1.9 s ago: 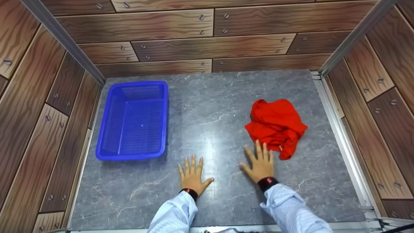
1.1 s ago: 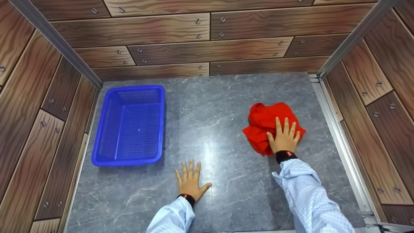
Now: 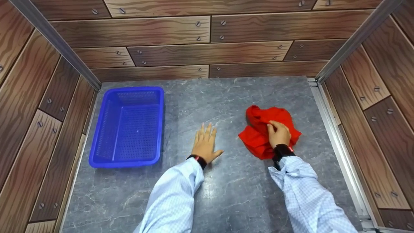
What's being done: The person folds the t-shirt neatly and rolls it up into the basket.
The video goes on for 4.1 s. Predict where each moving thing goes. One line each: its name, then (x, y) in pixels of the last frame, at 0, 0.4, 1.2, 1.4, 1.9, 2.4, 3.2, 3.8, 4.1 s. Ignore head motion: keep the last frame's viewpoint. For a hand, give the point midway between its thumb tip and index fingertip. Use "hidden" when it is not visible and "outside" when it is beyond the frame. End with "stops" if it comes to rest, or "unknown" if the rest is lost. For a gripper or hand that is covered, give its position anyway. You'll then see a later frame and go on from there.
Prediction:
red t-shirt: (267, 131) (261, 129) (245, 138) (246, 140) (240, 138) stops
left hand: (225, 142) (235, 133) (238, 135) (238, 129) (233, 118) (221, 116) (221, 130) (225, 148) (229, 157)
right hand: (273, 126) (258, 130) (252, 138) (262, 144) (262, 152) (271, 140) (287, 124) (283, 141) (275, 156)

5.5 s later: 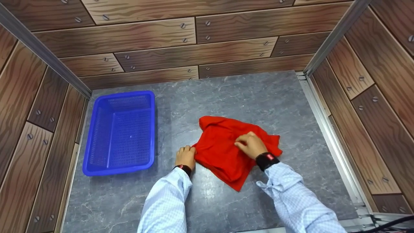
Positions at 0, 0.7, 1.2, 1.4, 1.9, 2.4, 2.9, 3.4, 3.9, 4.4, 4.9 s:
red t-shirt: (230, 148) (235, 145) (236, 142) (234, 142) (230, 143) (228, 147) (223, 150) (222, 150) (222, 140) (223, 131) (224, 131)
left hand: (201, 158) (192, 152) (195, 136) (198, 131) (205, 121) (205, 123) (197, 139) (193, 150) unknown
right hand: (240, 145) (270, 121) (278, 120) (279, 122) (281, 124) (277, 127) (268, 132) (260, 141) unknown

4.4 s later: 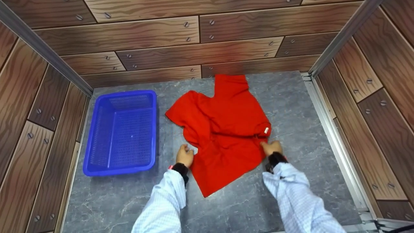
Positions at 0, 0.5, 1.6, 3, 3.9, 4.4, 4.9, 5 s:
red t-shirt: (225, 133) (226, 132) (233, 135) (240, 138) (236, 142) (234, 140) (232, 142) (231, 142)
left hand: (197, 149) (205, 143) (197, 141) (206, 153) (206, 161) (208, 153) (205, 155) (203, 148)
right hand: (270, 145) (264, 154) (284, 144) (286, 148) (261, 150) (257, 144) (253, 149) (254, 146)

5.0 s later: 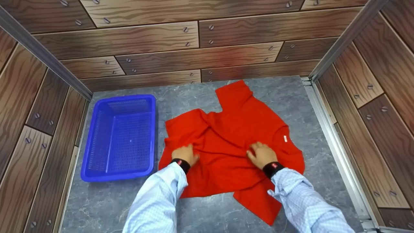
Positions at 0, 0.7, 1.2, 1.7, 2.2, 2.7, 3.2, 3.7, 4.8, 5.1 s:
red t-shirt: (230, 148) (230, 148) (230, 146) (229, 140) (228, 137) (228, 136) (228, 136) (230, 144) stops
left hand: (202, 154) (204, 163) (207, 155) (209, 150) (208, 148) (208, 145) (210, 150) (208, 169) (198, 167) (176, 172)
right hand: (254, 151) (253, 156) (250, 153) (248, 143) (246, 139) (245, 135) (250, 139) (266, 162) (277, 174) (302, 175)

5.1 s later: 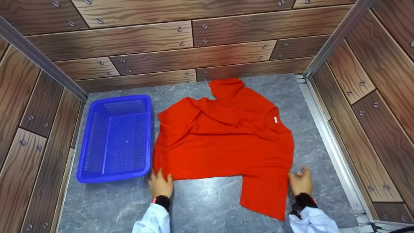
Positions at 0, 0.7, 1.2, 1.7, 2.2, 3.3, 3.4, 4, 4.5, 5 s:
red t-shirt: (226, 139) (226, 139) (226, 142) (225, 148) (224, 136) (223, 130) (223, 131) (224, 137) (226, 145) (227, 150)
left hand: (173, 172) (165, 174) (167, 177) (163, 186) (168, 157) (178, 150) (181, 154) (182, 164) (182, 174) unknown
right hand: (298, 171) (286, 179) (289, 180) (294, 185) (295, 157) (276, 136) (270, 142) (270, 154) unknown

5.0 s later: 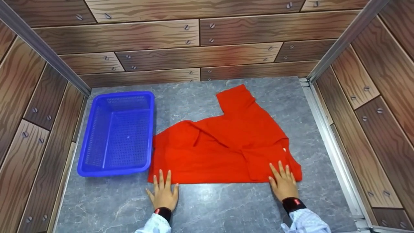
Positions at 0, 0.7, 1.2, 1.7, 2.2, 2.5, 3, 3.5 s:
right hand: (273, 172) (275, 159) (278, 131) (275, 132) (281, 130) (287, 133) (286, 128) (281, 130)

